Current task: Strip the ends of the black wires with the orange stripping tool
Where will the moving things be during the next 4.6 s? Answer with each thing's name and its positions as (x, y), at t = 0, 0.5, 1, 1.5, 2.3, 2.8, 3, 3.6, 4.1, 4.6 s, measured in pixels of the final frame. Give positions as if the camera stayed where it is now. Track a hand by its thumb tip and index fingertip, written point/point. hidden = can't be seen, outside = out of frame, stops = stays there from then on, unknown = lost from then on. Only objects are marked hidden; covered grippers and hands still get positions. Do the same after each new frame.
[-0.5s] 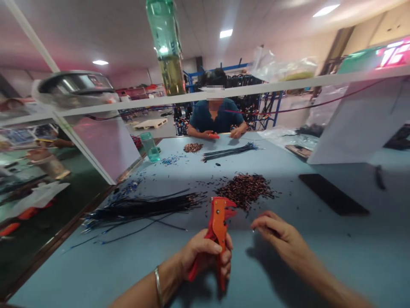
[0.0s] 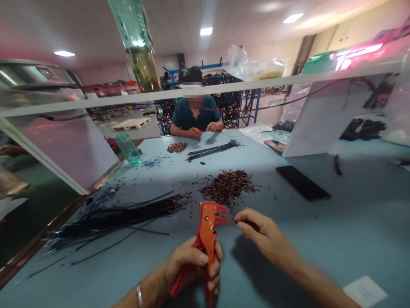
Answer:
orange wire stripping tool: (208, 234) (209, 236) (204, 230) (200, 234) (224, 265) (226, 266) (226, 267) (226, 269) stops
short black wire: (243, 223) (243, 224) (243, 224) (233, 232) (226, 246) (226, 247) (227, 248) (226, 249) stops
left hand: (205, 261)/(221, 258) (208, 266)/(223, 262) (207, 259)/(218, 250) (212, 266)/(216, 245) (206, 260)/(216, 245) (208, 258)/(218, 245) (208, 257)/(217, 244) (207, 260)/(219, 239) (208, 257)/(217, 248) (208, 252)/(214, 253)
right hand: (239, 222)/(237, 227) (240, 223)/(237, 230) (242, 222)/(241, 230) (236, 228)/(238, 240) (234, 247)/(235, 251) (234, 251)/(231, 257) (234, 252)/(232, 258) (234, 251)/(232, 260) (235, 254)/(234, 262) (237, 259)/(236, 267)

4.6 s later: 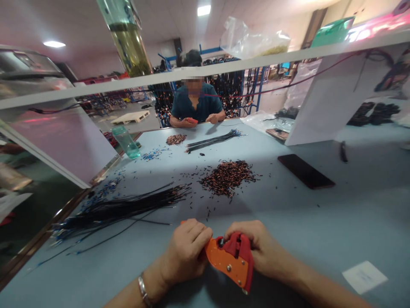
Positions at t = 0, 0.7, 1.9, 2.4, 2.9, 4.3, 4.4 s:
orange wire stripping tool: (224, 260) (223, 262) (208, 230) (209, 231) (209, 234) (210, 231) (210, 229)
short black wire: (224, 241) hidden (240, 215) (239, 218) (240, 220) (242, 214) (243, 212)
left hand: (206, 241)/(212, 242) (206, 246)/(211, 252) (203, 259)/(217, 256) (204, 263)/(218, 261) (205, 267)/(220, 266) (215, 253)/(222, 233) (214, 250)/(223, 234)
right hand: (235, 247)/(235, 255) (235, 248)/(234, 255) (240, 216)/(237, 222) (238, 216)/(235, 224) (237, 218)/(233, 226) (240, 212)/(238, 220) (242, 211)/(239, 220)

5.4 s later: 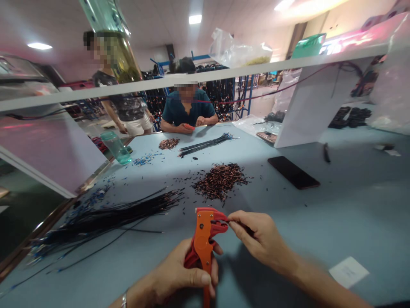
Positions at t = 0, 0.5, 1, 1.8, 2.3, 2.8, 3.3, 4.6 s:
orange wire stripping tool: (202, 242) (203, 243) (202, 243) (202, 242) (201, 242) (201, 239) (194, 230) (213, 260)
short black wire: (233, 222) (234, 225) (234, 225) (233, 224) (232, 224) (231, 222) (231, 215) (213, 238)
left hand: (212, 282)/(218, 254) (215, 279)/(220, 259) (216, 277)/(218, 259) (218, 270)/(215, 263) (219, 267)/(212, 259) (218, 263)/(206, 262) (204, 247)/(203, 237) (203, 245)/(212, 236)
right hand: (233, 222)/(227, 228) (233, 223)/(227, 229) (233, 223)/(229, 231) (234, 223)/(229, 230) (232, 223)/(229, 233) (232, 222)/(230, 232) (231, 215)/(228, 221) (221, 246)/(221, 247)

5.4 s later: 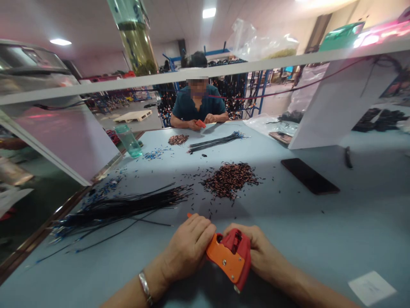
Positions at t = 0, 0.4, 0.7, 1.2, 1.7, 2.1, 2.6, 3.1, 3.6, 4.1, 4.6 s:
orange wire stripping tool: (222, 256) (221, 255) (220, 253) (220, 252) (220, 248) (181, 219) (208, 232) (210, 233) (210, 234) (211, 237) (212, 238)
left hand: (211, 239)/(219, 233) (211, 235)/(214, 237) (210, 236)/(212, 240) (214, 238)/(211, 246) (214, 240)/(209, 245) (196, 220)/(196, 218) (218, 253)/(222, 251) (219, 260)/(223, 258) (220, 262)/(222, 258) (222, 269)/(224, 263) (224, 272)/(223, 266)
right hand: (228, 247)/(231, 254) (228, 249)/(231, 252) (227, 248)/(232, 252) (225, 253)/(230, 257) (223, 251)/(228, 258) (243, 214)/(241, 219) (242, 219)/(234, 220) (244, 219)/(233, 217) (243, 220)/(235, 223) (242, 218)/(237, 225) (245, 219)/(239, 225)

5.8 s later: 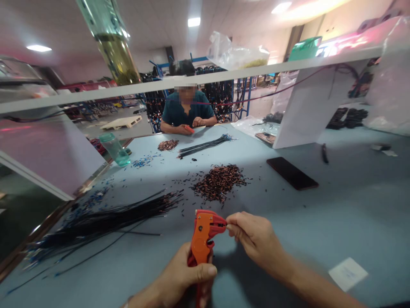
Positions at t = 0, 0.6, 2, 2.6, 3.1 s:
orange wire stripping tool: (201, 244) (193, 236) (213, 270) stops
left hand: (217, 268)/(208, 269) (209, 252)/(201, 254) (202, 250)/(210, 245) (200, 248)/(210, 243) (200, 245)/(206, 240)
right hand: (231, 223)/(228, 232) (232, 218)/(231, 228) (216, 245)/(219, 248) (220, 254)/(216, 256) (221, 255)/(217, 260)

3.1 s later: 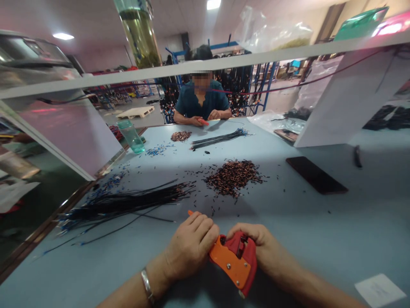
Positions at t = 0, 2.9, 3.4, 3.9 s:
orange wire stripping tool: (226, 258) (193, 217) (189, 213) (185, 213)
left hand: (213, 235)/(218, 232) (202, 225)/(204, 217) (198, 219)/(201, 213) (195, 218)/(198, 212)

